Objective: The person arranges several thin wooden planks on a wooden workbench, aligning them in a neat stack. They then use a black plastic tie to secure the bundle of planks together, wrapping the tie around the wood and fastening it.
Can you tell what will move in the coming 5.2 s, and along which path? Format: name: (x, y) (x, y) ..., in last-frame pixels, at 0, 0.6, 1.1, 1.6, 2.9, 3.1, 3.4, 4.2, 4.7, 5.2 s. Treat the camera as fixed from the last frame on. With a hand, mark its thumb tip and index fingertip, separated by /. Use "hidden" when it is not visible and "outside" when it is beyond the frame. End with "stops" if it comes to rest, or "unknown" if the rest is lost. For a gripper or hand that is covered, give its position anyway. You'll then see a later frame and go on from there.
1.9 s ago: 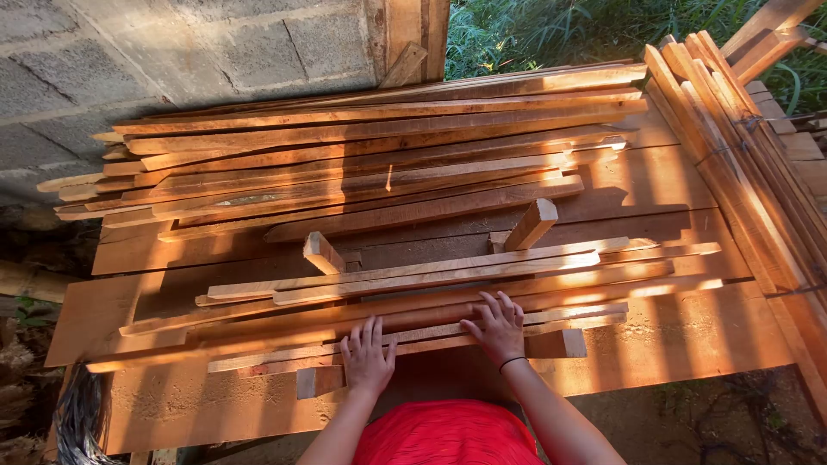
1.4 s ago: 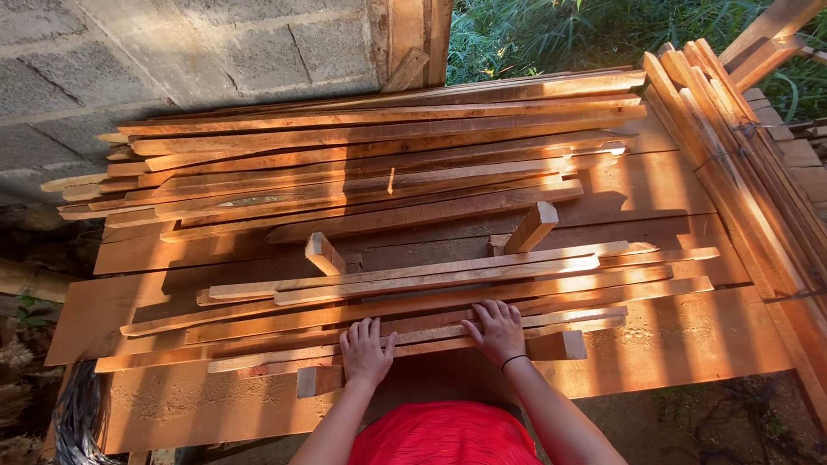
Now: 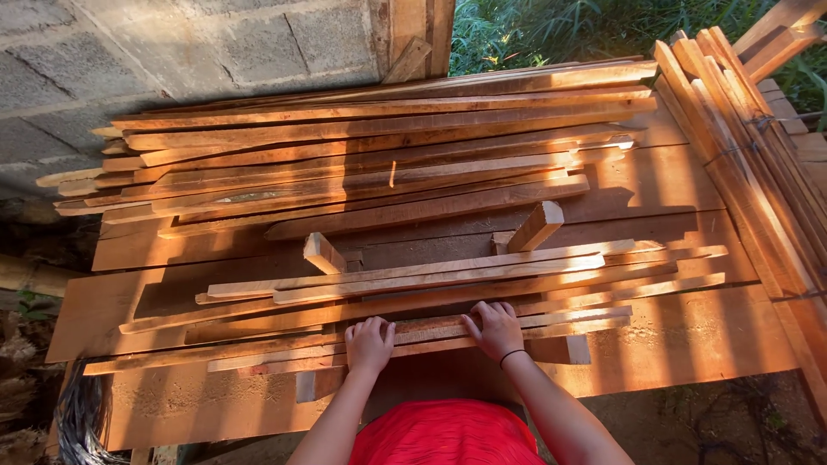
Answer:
short pale wooden plank: (439, 279) (439, 279) (439, 279) (439, 279) (443, 290) (443, 326) (445, 337) (450, 334) (452, 342) (446, 344)
left hand: (393, 325)/(385, 327) (395, 323)/(377, 301) (386, 316)/(376, 307) (393, 318)/(378, 308) (394, 303)/(387, 293) (389, 336)/(382, 324) (398, 356)/(379, 345) (412, 351)/(394, 338) (403, 361)/(397, 347) (406, 361)/(397, 348)
right hand: (465, 318)/(476, 315) (461, 317)/(475, 287) (460, 317)/(478, 292) (461, 309)/(473, 301) (469, 288)/(470, 280) (471, 327)/(475, 320) (473, 350)/(475, 335) (465, 352)/(473, 326) (469, 354)/(470, 334) (454, 357)/(458, 336)

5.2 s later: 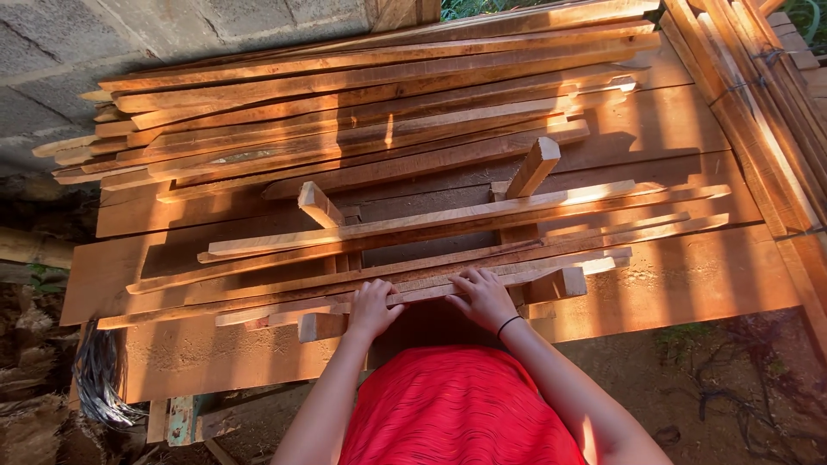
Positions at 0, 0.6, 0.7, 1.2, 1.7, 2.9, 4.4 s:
long orange wooden plank: (429, 232) (429, 232) (429, 232) (429, 232) (425, 245) (431, 260) (423, 276)
left hand: (403, 307)/(393, 295) (387, 260)/(381, 253) (391, 264)/(376, 248) (396, 263)/(373, 243) (397, 262)/(371, 241) (393, 261)/(383, 255) (389, 263)/(384, 275)
right hand: (449, 299)/(452, 279) (456, 244)/(460, 240) (453, 250)/(459, 233) (448, 255)/(460, 228) (442, 256)/(462, 226) (449, 253)/(464, 251) (448, 275)/(453, 271)

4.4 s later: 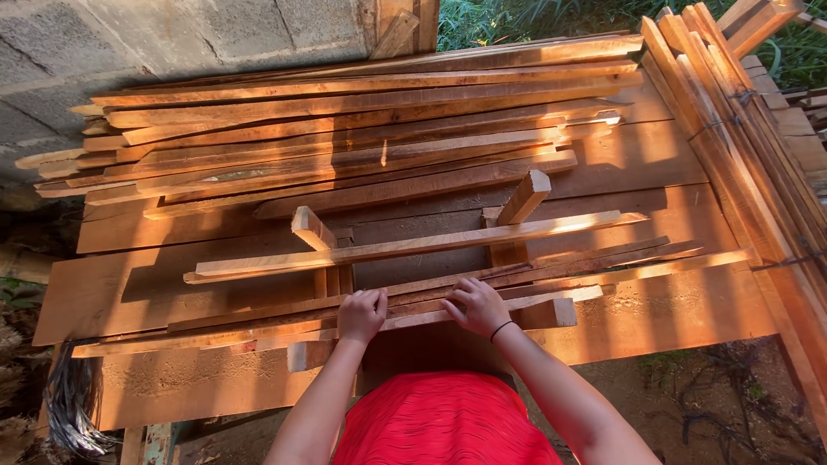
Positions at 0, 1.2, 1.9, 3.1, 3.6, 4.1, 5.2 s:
pale square-ended wooden plank: (410, 247) (410, 247) (410, 247) (410, 252) (411, 249) (412, 267) (414, 290)
left hand: (384, 290)/(379, 303) (391, 290)/(379, 285) (387, 284)/(380, 272) (396, 285)/(369, 253) (396, 286)/(369, 255) (393, 282)/(370, 260) (383, 281)/(378, 285)
right hand: (443, 303)/(449, 300) (440, 286)/(450, 267) (443, 277)/(449, 260) (435, 284)/(453, 245) (434, 284)/(455, 241) (437, 278)/(451, 253) (437, 280)/(455, 279)

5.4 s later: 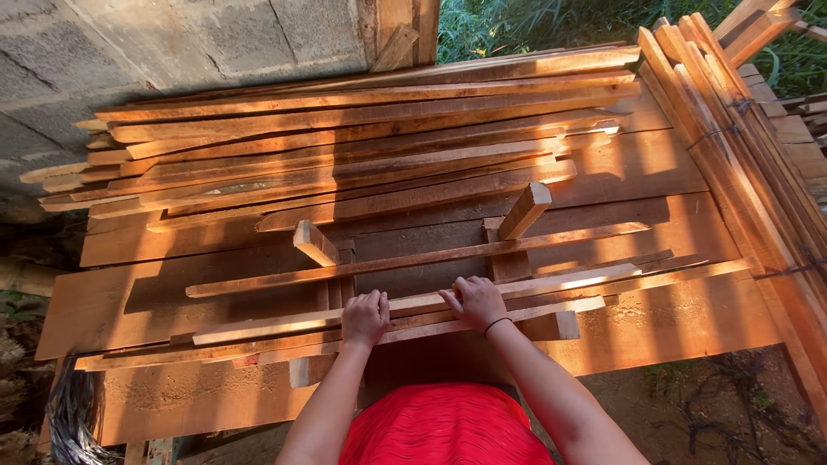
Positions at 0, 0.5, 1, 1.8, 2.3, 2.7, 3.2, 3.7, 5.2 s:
pointed reddish-brown wooden plank: (419, 258) (419, 258) (419, 258) (419, 258) (421, 258) (418, 275) (419, 284) (422, 287) (426, 291)
left hand: (384, 294)/(378, 304) (389, 301)/(385, 304) (391, 304)/(386, 300) (386, 280)/(379, 300) (394, 278)/(376, 254) (391, 279)/(369, 261) (385, 282)/(374, 281) (377, 284)/(371, 291) (388, 294)/(381, 296)
right hand: (443, 294)/(459, 293) (444, 304)/(455, 294) (446, 308)/(452, 288) (448, 274)/(459, 282) (441, 274)/(457, 242) (439, 275)/(454, 245) (437, 275)/(451, 261) (438, 275)/(456, 279) (443, 292)/(454, 285)

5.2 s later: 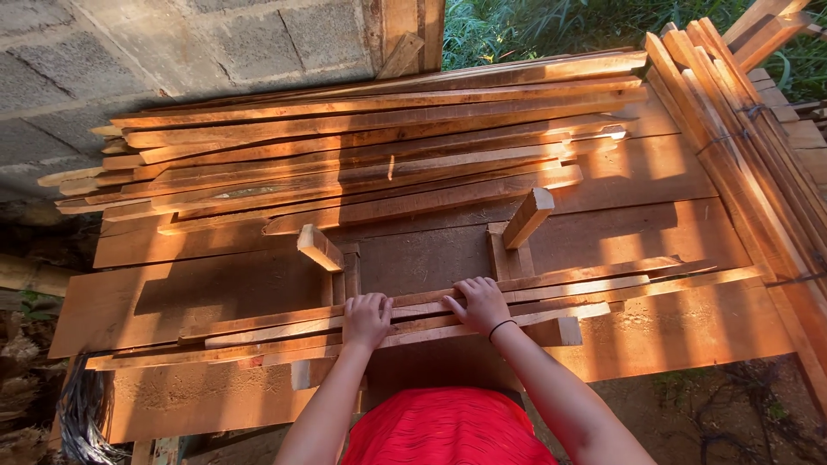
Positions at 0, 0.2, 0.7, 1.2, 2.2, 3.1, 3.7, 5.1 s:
left hand: (390, 300)/(384, 301) (392, 298)/(383, 302) (391, 304)/(379, 300) (391, 307)/(376, 295) (390, 307)/(380, 306) (389, 304)/(380, 300) (390, 304)/(381, 303) (389, 337)/(404, 317)
right hand: (446, 298)/(457, 292) (443, 302)/(460, 292) (444, 306)/(458, 291) (446, 301)/(458, 287) (446, 305)/(460, 289) (447, 301)/(458, 288) (446, 304)/(459, 293) (454, 344)/(438, 289)

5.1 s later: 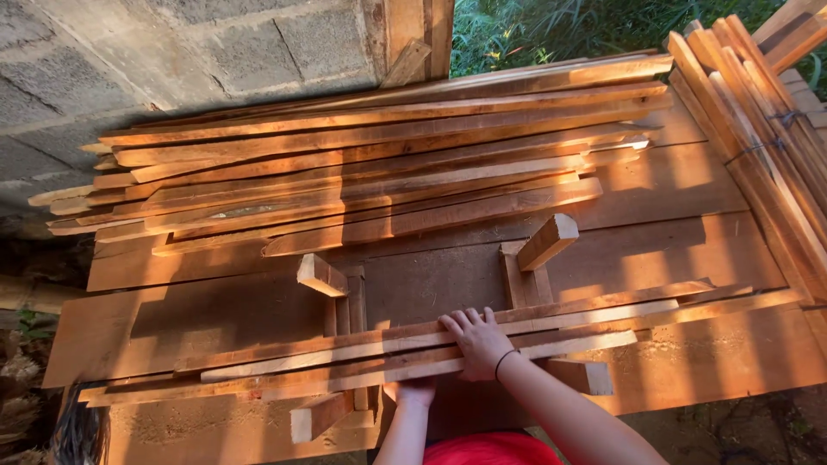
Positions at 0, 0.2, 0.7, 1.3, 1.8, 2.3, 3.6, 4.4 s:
short pale wooden plank: (446, 366) (444, 348) (435, 314) (431, 315) (428, 300) (432, 305) stops
long orange wooden plank: (442, 355) (445, 336) hidden hidden hidden hidden hidden hidden
left hand: (394, 359)/(410, 337) (386, 357)/(404, 333) (371, 328)/(398, 306) (375, 336)/(401, 305) (384, 319)/(408, 283) (412, 318)/(411, 307) (414, 387)/(409, 372) (421, 376)/(409, 364)
right hand: (462, 376)/(444, 316) (456, 364)/(442, 304) (446, 317)/(443, 278) (458, 325)/(439, 280) (458, 309)/(434, 264) (445, 330)/(451, 285) (464, 388)/(461, 366) (466, 374)/(481, 355)

